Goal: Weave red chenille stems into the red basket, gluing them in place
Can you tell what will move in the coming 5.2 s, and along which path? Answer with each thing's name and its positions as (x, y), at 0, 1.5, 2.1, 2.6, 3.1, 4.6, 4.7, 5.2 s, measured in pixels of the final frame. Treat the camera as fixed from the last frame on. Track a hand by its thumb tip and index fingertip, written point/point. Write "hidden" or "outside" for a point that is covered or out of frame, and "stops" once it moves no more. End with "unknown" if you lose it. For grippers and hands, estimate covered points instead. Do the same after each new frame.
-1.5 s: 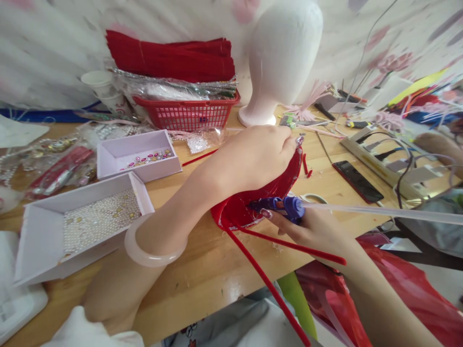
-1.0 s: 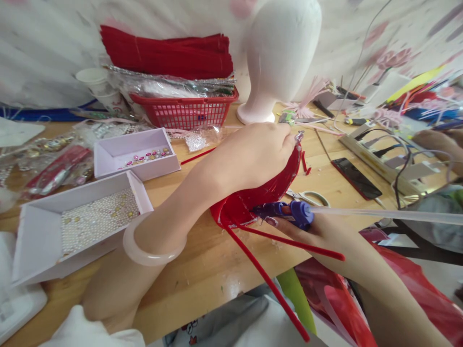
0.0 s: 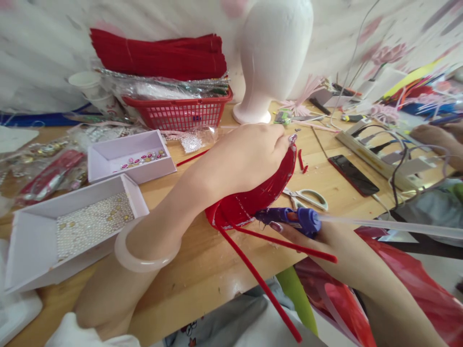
red woven chenille basket: (252, 195) (234, 188) (205, 204) (211, 191) (221, 193) (225, 192) stops
blue hot glue gun: (298, 220) (360, 184) (366, 187) stops
long red chenille stem: (192, 157) (192, 157) (192, 157) (239, 122) (280, 48) outside outside outside
left hand: (284, 137)/(276, 158) (255, 135)/(273, 136) (183, 155)/(210, 139) (201, 128)/(223, 127) (199, 110)/(215, 117) unknown
right hand: (276, 222)/(272, 229) (350, 178)/(340, 194) (305, 146)/(297, 170) (211, 149)/(211, 145) (268, 79)/(266, 89) (275, 76)/(265, 94) (277, 80)/(265, 96) (233, 71)/(216, 48)

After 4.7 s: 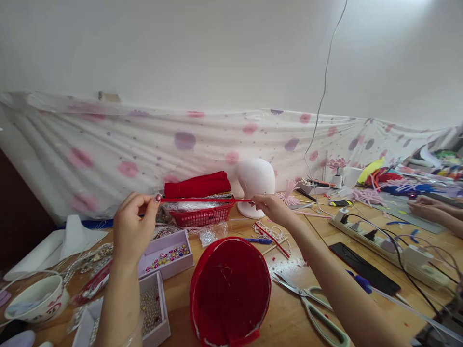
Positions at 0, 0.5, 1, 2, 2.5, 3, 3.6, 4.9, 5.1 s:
long red chenille stem: (204, 200) (218, 206) (156, 195) (214, 200) (221, 206) (241, 201) (299, 189) (362, 273) (362, 263)
left hand: (160, 197)/(159, 208) (208, 203)/(208, 211) (142, 196)/(144, 200) (180, 188)/(175, 203) (207, 205)/(209, 187) (205, 200)/(204, 208) (250, 213)/(245, 226) (257, 222)/(259, 231) (232, 199)/(229, 210)
right hand: (257, 203)/(252, 211) (231, 207)/(223, 197) (267, 198)/(254, 193) (250, 204)/(247, 208) (254, 206)/(249, 210) (277, 214)/(281, 229) (264, 195)/(250, 205) (278, 229)/(264, 230) (287, 229)/(277, 232)

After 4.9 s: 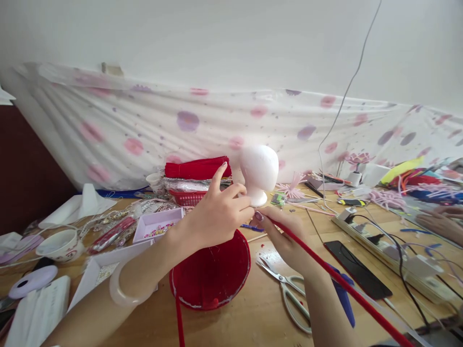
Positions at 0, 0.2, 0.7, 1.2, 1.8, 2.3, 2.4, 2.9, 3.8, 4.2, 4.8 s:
red woven chenille basket: (211, 270) (211, 270) (211, 270) (217, 259) stops
long red chenille stem: (329, 270) (334, 260) (322, 263) (280, 291) (269, 304) (267, 306) (267, 308) (267, 309) (250, 313) stops
left hand: (239, 207)/(241, 217) (217, 182)/(214, 192) (191, 180)/(189, 161) (224, 218)/(237, 219) (231, 219)/(234, 221) (232, 220)/(235, 222) (232, 220)/(235, 222) (232, 219)/(235, 222) (231, 220)/(234, 225) (231, 219)/(232, 226) (230, 219)/(229, 228)
right hand: (258, 217)/(245, 216) (269, 218)/(258, 220) (270, 225)/(258, 227) (256, 264)/(242, 274) (241, 262)/(232, 261) (240, 264)/(230, 261) (240, 265)/(230, 262) (238, 266)/(227, 262) (234, 265)/(226, 267) (234, 266)/(225, 268) (232, 268)/(224, 272)

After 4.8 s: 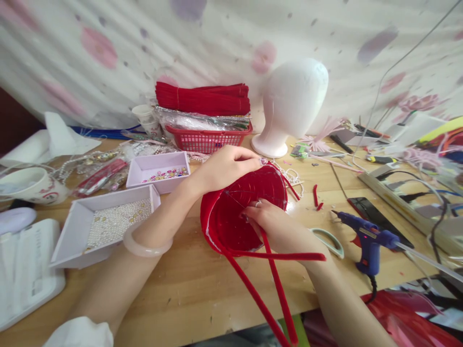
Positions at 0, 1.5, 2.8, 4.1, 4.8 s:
red woven chenille basket: (240, 207) (243, 206) (249, 214) stops
long red chenille stem: (273, 265) (303, 268) (254, 285) (250, 273) (249, 277)
left hand: (262, 162)/(256, 175) (263, 162)/(259, 175) (279, 180)/(283, 184) (282, 181)/(282, 181) (282, 182)/(284, 183)
right hand: (251, 219)/(240, 222) (268, 236)/(257, 245) (271, 271)/(260, 261) (250, 211)/(235, 206) (250, 217)/(234, 210)

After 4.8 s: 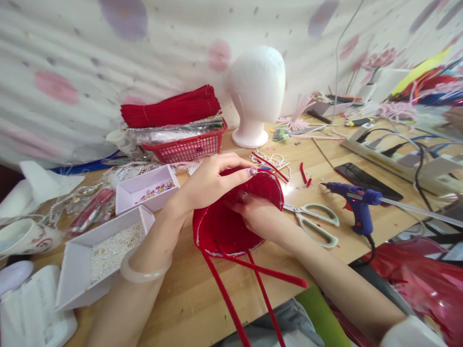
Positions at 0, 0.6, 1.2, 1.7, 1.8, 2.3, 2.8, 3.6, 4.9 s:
long red chenille stem: (255, 268) (255, 270) (255, 268) (254, 269) (255, 269) (257, 270) (257, 271) (257, 274) (259, 277)
left hand: (255, 172)/(260, 172) (256, 173)/(261, 173) (254, 173)/(260, 173) (254, 173)/(262, 174) (255, 173)/(261, 174) (255, 173)/(262, 175) (254, 174)/(254, 185) (255, 174)/(258, 185) (256, 177)/(260, 182)
right hand: (244, 211)/(228, 209) (243, 213)/(231, 215) (244, 215)/(234, 218) (244, 217)/(233, 219) (244, 218)/(233, 219) (250, 223)/(236, 223) (251, 225)/(232, 224) (252, 229)/(235, 227) (261, 240)/(236, 238)

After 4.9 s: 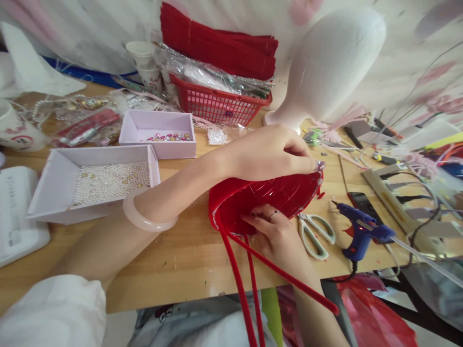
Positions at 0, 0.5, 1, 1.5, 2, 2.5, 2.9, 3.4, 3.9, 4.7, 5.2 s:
red woven chenille basket: (260, 194) (263, 195) (267, 195) (268, 196) (270, 196) (271, 196) (267, 196) stops
long red chenille stem: (250, 260) (250, 261) (251, 262) (251, 264) (250, 262) (252, 261) (246, 259) (248, 258) (245, 252) (245, 255) (246, 256)
left hand: (311, 166)/(310, 173) (309, 165)/(307, 174) (314, 167)/(307, 177) (316, 168)/(315, 175) (315, 170)/(318, 176) (316, 170)/(318, 177) (315, 170)/(316, 175) (314, 169)/(312, 180) (314, 167)/(317, 169) stops
right hand: (263, 229)/(238, 218) (259, 231)/(239, 221) (260, 233)/(241, 227) (257, 235)/(241, 233) (262, 240)/(245, 241) (272, 227)/(253, 216) (254, 213)/(246, 215) (256, 212)/(239, 199) (255, 201)/(240, 188) (251, 202)/(239, 197) (253, 205)/(239, 202)

